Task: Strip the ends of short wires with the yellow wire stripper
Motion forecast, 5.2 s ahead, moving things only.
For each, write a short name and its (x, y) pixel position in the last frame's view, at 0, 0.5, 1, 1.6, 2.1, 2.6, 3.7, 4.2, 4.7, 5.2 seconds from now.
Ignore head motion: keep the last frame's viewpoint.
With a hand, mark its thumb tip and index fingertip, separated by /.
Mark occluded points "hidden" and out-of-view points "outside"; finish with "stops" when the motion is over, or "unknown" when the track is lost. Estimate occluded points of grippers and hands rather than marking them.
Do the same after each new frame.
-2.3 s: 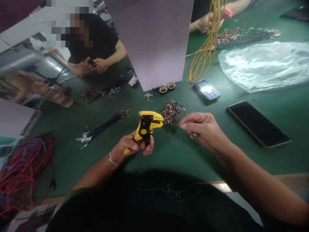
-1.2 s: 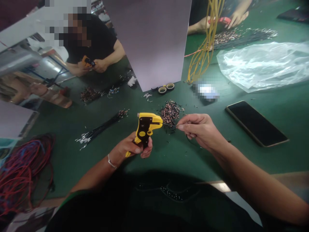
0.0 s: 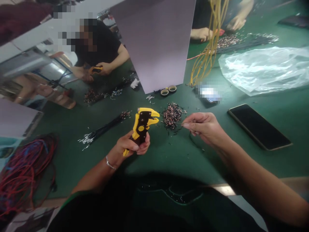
yellow and black wire stripper: (141, 127) (141, 128) (146, 132) (147, 133) (147, 133) (146, 135) (148, 137) (151, 135) (150, 134) (146, 131)
short black wire: (189, 128) (186, 130) (185, 131) (183, 131) (182, 131) (182, 132) (182, 135) (184, 136) stops
left hand: (134, 150)/(144, 142) (133, 150)/(146, 144) (136, 154)/(149, 148) (138, 156)/(151, 150) (140, 156)/(150, 151) (143, 156)/(149, 152) (152, 157)/(155, 151) (157, 148)/(155, 148) (156, 151)/(156, 148) (152, 149)/(154, 145)
right hand: (181, 125)/(184, 125) (179, 126)/(181, 126) (177, 128)/(180, 128) (175, 129)/(177, 129) (175, 129)/(177, 130) (174, 130)/(176, 130) (175, 129)/(177, 129) stops

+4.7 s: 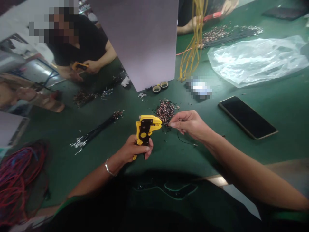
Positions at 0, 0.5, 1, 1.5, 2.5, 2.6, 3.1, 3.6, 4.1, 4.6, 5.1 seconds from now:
short black wire: (178, 133) (178, 132) (178, 133) (178, 133) (177, 133) (179, 133) (176, 136) (177, 139) (178, 140) (177, 142) (175, 143)
left hand: (150, 150)/(151, 146) (146, 149)/(149, 144) (149, 150)/(149, 144) (147, 151)/(148, 143) (140, 154)/(149, 144) (139, 154)/(149, 144) (140, 152)/(150, 142) (142, 152)/(151, 141) (146, 154)/(152, 141) (148, 156)/(151, 146) (148, 154)/(149, 149)
right hand: (168, 125)/(170, 125) (170, 125)/(171, 124) (170, 125)/(172, 125) (170, 125)/(172, 125) (170, 125)/(173, 126) (170, 125)/(173, 126) (168, 129)/(170, 130) (167, 131)/(169, 132) (169, 132)/(170, 134) (166, 135)/(169, 136) (165, 136)/(168, 138)

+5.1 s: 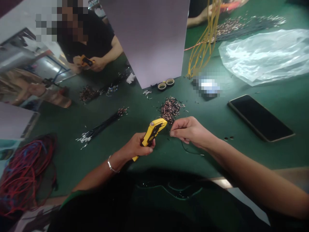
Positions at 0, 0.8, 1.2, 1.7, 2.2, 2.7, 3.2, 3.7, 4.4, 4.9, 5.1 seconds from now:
yellow and black wire stripper: (150, 135) (149, 132) (148, 129) (146, 128) (146, 128) (150, 131) (151, 133) (151, 135) (151, 133) (149, 132) (149, 131)
short black wire: (182, 142) (183, 142) (184, 144) (182, 141) (182, 142) (180, 145) (179, 147) (180, 148) (179, 149) (178, 146) (179, 145)
left hand: (153, 151)/(155, 146) (152, 146)/(151, 143) (149, 141)/(148, 138) (148, 146)/(154, 139) (144, 146)/(156, 139) (148, 150)/(160, 141) (154, 151)/(159, 143) (155, 151)/(157, 146) (157, 148)/(154, 146) (155, 145)/(153, 143) (156, 144)/(154, 143)
right hand: (171, 135)/(174, 136) (169, 135)/(173, 136) (171, 136)/(175, 138) (171, 132)/(175, 134) (171, 132)/(175, 134) (168, 136)/(173, 138) (167, 137)/(171, 140) (166, 138)/(171, 141) (165, 140)/(170, 141) (167, 138)/(167, 138) (168, 136)/(168, 137)

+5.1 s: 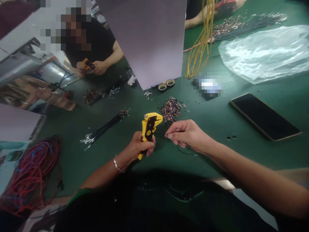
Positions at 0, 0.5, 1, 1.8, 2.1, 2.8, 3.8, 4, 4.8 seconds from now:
yellow and black wire stripper: (148, 131) (147, 132) (146, 131) (142, 128) (141, 127) (146, 131) (149, 133) stops
short black wire: (177, 145) (178, 143) (180, 140) (182, 139) (182, 139) (182, 145) stops
left hand: (154, 145)/(153, 144) (155, 145)/(154, 142) (151, 147)/(157, 139) (145, 144)/(153, 136) (142, 142)/(152, 135) (146, 141)/(162, 135) (150, 155)/(159, 141) (151, 154)/(158, 142) (158, 148)/(155, 146)
right hand: (165, 136)/(166, 137) (167, 134)/(169, 136) (168, 133)/(171, 135) (172, 128)/(175, 130) (171, 130)/(174, 132) (168, 133)/(173, 137) (166, 136)/(170, 140) (166, 137)/(170, 141) (164, 139)/(170, 142)

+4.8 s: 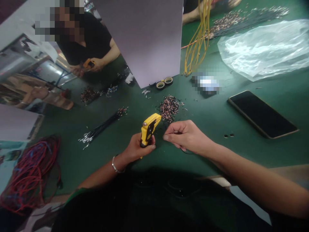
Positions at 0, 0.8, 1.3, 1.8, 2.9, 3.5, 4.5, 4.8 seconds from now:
yellow and black wire stripper: (148, 132) (145, 128) (141, 129) (140, 131) (142, 134) (145, 134) (147, 134) (149, 133)
short black wire: (180, 146) (179, 139) (180, 134) (182, 131) (182, 131) (182, 129) (184, 126) (186, 127)
left hand: (156, 147)/(153, 144) (149, 147)/(154, 138) (137, 151)/(152, 141) (135, 154)/(152, 144) (142, 156)/(150, 149) (148, 154)/(147, 150) (155, 149)/(154, 145) (156, 145)/(152, 146)
right hand: (162, 138)/(168, 141) (167, 133)/(168, 134) (167, 126)/(164, 127) (168, 126)/(167, 127) (167, 128)/(166, 130) stops

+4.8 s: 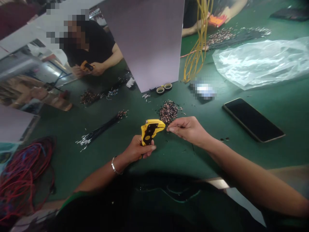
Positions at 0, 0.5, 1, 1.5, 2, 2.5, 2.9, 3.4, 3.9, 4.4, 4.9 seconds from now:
yellow and black wire stripper: (148, 135) (147, 135) (131, 124) (138, 129) (143, 135) (142, 135) (142, 137) stops
left hand: (155, 147)/(151, 148) (155, 148)/(151, 148) (141, 139)/(139, 136) (146, 148)/(148, 141) (142, 156)/(152, 147) (137, 158)/(151, 151) (135, 160)/(152, 151) (140, 160)/(150, 152) (141, 158)/(149, 153) (142, 159)/(150, 153) (145, 160)/(147, 154)
right hand: (167, 129)/(166, 132) (168, 129)/(167, 132) (172, 123)/(172, 125) (170, 126)/(170, 129) (170, 129)/(170, 131) (169, 130)/(169, 132) (168, 132)/(168, 134) stops

